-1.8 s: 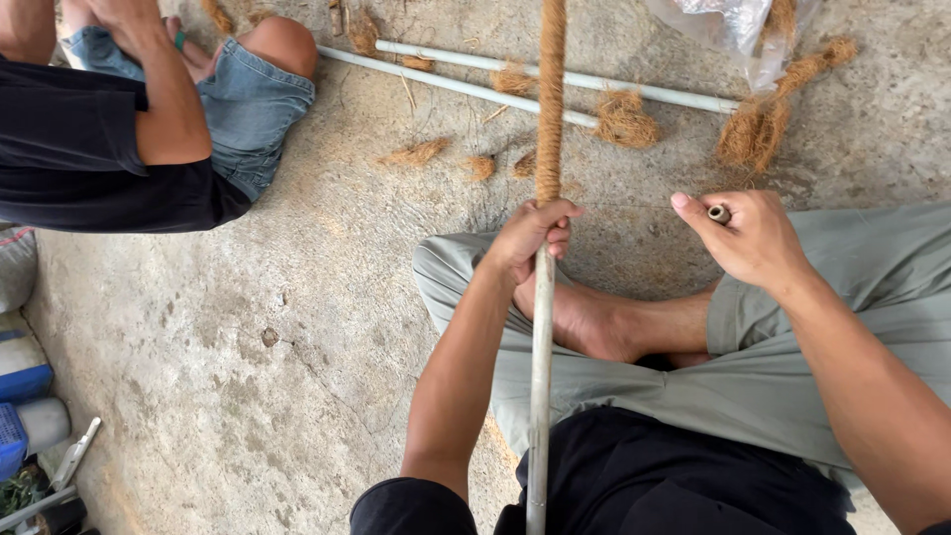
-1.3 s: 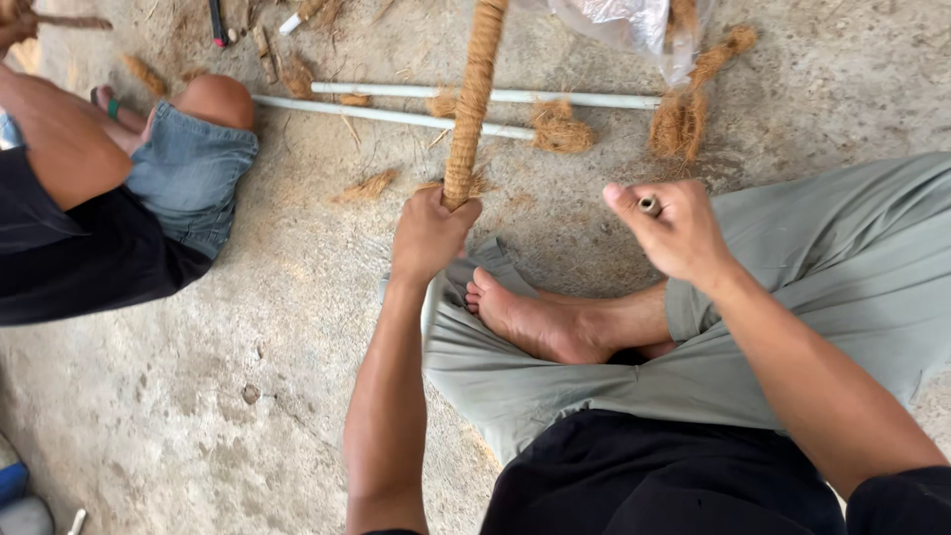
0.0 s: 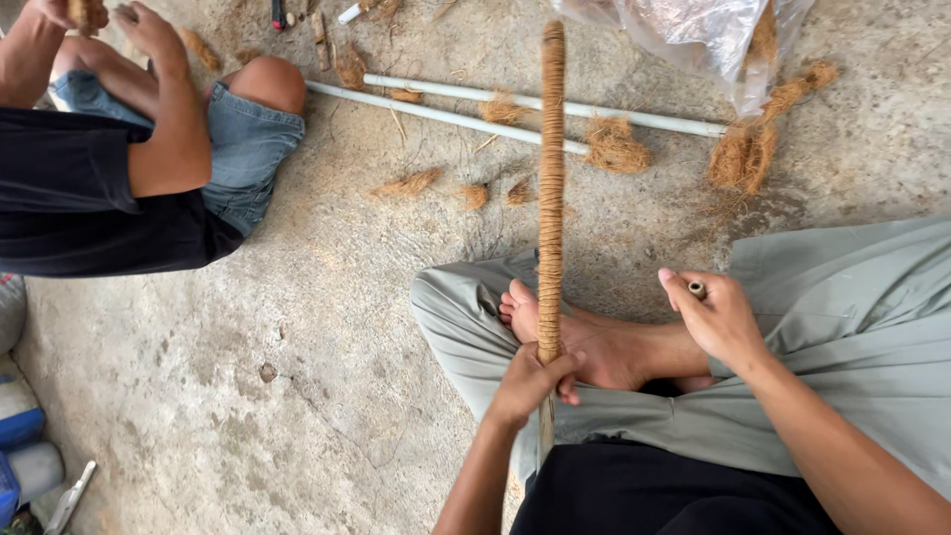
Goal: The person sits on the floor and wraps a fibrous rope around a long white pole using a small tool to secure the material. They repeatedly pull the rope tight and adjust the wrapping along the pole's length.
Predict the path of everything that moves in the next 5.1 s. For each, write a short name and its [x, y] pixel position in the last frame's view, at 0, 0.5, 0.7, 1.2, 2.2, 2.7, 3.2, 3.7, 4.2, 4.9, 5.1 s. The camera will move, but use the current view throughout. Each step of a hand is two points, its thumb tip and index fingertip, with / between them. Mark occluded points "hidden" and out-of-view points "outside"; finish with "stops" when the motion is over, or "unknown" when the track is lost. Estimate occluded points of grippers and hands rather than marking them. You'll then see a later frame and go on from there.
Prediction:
white pole wrapped in brown fiber: [548, 354] [627, 349] [642, 349] [659, 314] [640, 279] [634, 245] [703, 201] [747, 232] stops
small tube tool: [697, 288] [678, 273] [670, 272] [725, 199] [758, 227] [748, 254] [737, 257] [720, 255] [730, 255] stops
large clump of brown fiber: [741, 158] [741, 158] [741, 158] [758, 151] [699, 199] [689, 215] [702, 208] [703, 211] [709, 217] [695, 236] [700, 238]
left hand: [581, 355]/[569, 373] [620, 360]/[616, 369] [631, 360]/[624, 371] [630, 329]/[621, 343] [640, 280]/[635, 286] [627, 253]/[602, 228] [654, 235]/[649, 230] [669, 257]/[671, 236] [681, 255]/[663, 236] [663, 253]/[655, 243] [659, 254]/[645, 236]
right hand: [663, 274]/[678, 310] [650, 265]/[658, 287] [648, 265]/[647, 277] [705, 194]/[711, 201] [709, 220]/[720, 223] [705, 249]/[709, 253] [690, 253]/[698, 251] [676, 251]/[680, 248] [678, 247]/[689, 244] [687, 244]/[682, 242] [688, 244]/[684, 241]

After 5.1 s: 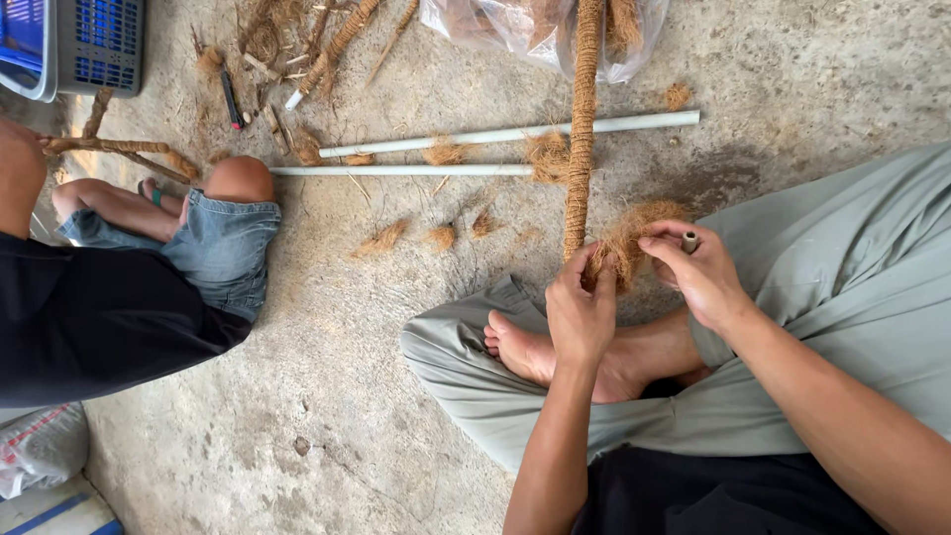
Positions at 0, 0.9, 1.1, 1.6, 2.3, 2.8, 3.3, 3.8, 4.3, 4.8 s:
small tube tool: [689, 241] [692, 238] [741, 222] [732, 223] [689, 251] [665, 271] [669, 268] [671, 256] [689, 253] [674, 255]
large clump of brown fiber: [627, 245] [624, 276] [597, 276] [546, 255] [628, 247] [604, 265] [616, 245] [617, 252] [635, 248] [633, 249]
left hand: [609, 262]/[595, 246] [617, 297]/[615, 267] [596, 284]/[587, 268] [549, 260]/[544, 246] [614, 272]/[607, 250] [605, 266]/[595, 251] [620, 264]/[607, 243] [602, 264]/[591, 240] [625, 246]/[632, 244] [621, 260]/[629, 240]
right hand: [643, 242]/[642, 240] [642, 247]/[635, 246] [695, 208]/[683, 213] [680, 203]/[714, 205] [639, 249]/[636, 256] [612, 272]/[620, 263] [626, 251]/[641, 245] [627, 252]/[630, 255] [648, 246]/[646, 253] [630, 256]/[624, 236]

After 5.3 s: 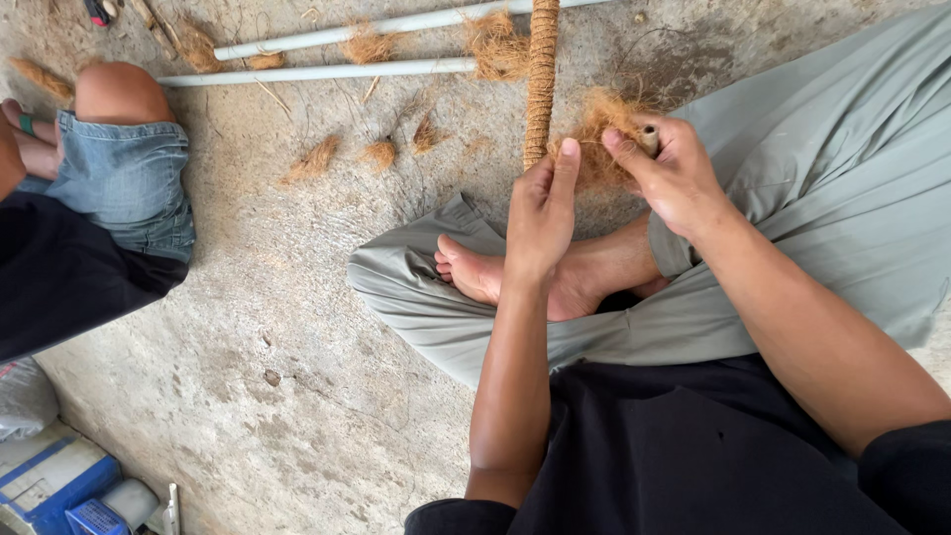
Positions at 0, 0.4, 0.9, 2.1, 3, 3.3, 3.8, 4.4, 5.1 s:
small tube tool: [649, 137] [651, 141] [629, 153] [650, 150] [661, 134] [654, 146] [660, 133] [646, 150] [676, 126]
large clump of brown fiber: [602, 140] [599, 140] [599, 184] [592, 152] [582, 152] [579, 151] [581, 166] [577, 165] [604, 170]
left hand: [567, 159]/[571, 193] [601, 162]/[582, 176] [598, 149]/[612, 106] [589, 150]/[598, 153] [547, 158]/[569, 159] [567, 157]/[575, 177] [580, 187]/[586, 169] [576, 169]/[583, 166] [609, 177]/[611, 183]
right hand: [607, 136]/[599, 140] [605, 142]/[595, 144] [594, 164]/[596, 179] [602, 151]/[587, 135] [610, 136]/[603, 129] [589, 154]/[600, 147] [598, 141]/[601, 137] [587, 171]/[592, 143] [621, 128]/[626, 142]

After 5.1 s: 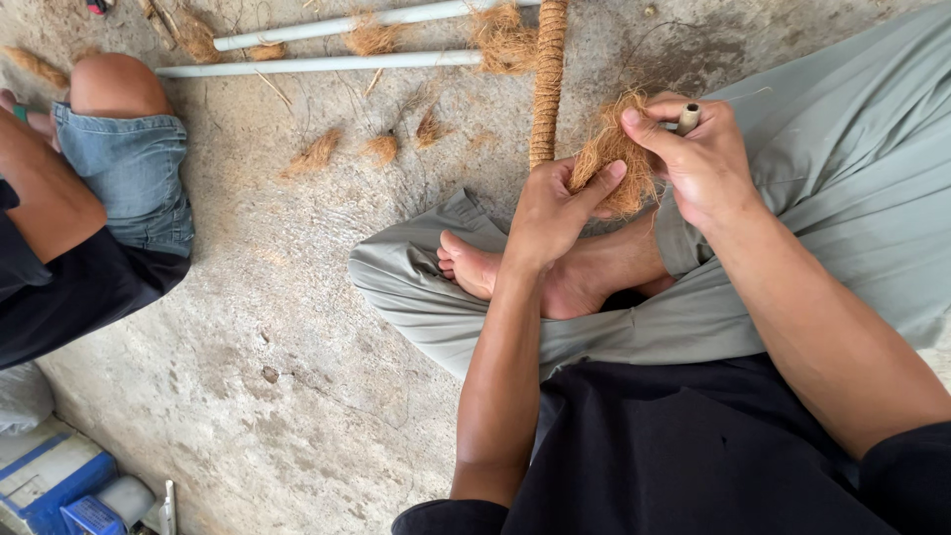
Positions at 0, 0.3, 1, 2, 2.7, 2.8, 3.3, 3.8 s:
white pole wrapped in brown fiber: [541, 160] [541, 160] [541, 160] [559, 178] [560, 167] stops
small tube tool: [688, 116] [693, 115] [699, 124] [635, 162] stops
large clump of brown fiber: [612, 160] [612, 171] [550, 162] [581, 184] [587, 165] [590, 169] [592, 192] [604, 204]
left hand: [618, 168]/[619, 175] [620, 177]/[619, 187] [553, 161]/[566, 154] [581, 191]/[588, 179] [618, 180]/[604, 161] [609, 165]/[599, 158] [591, 181]/[614, 135] [601, 209]/[613, 139]
right hand: [631, 117]/[635, 132] [635, 107]/[638, 124] [638, 133]/[630, 125] [576, 182]/[594, 169] [596, 181]/[588, 171] [591, 186]/[594, 183] [590, 188]/[575, 176] [599, 188]/[583, 180]

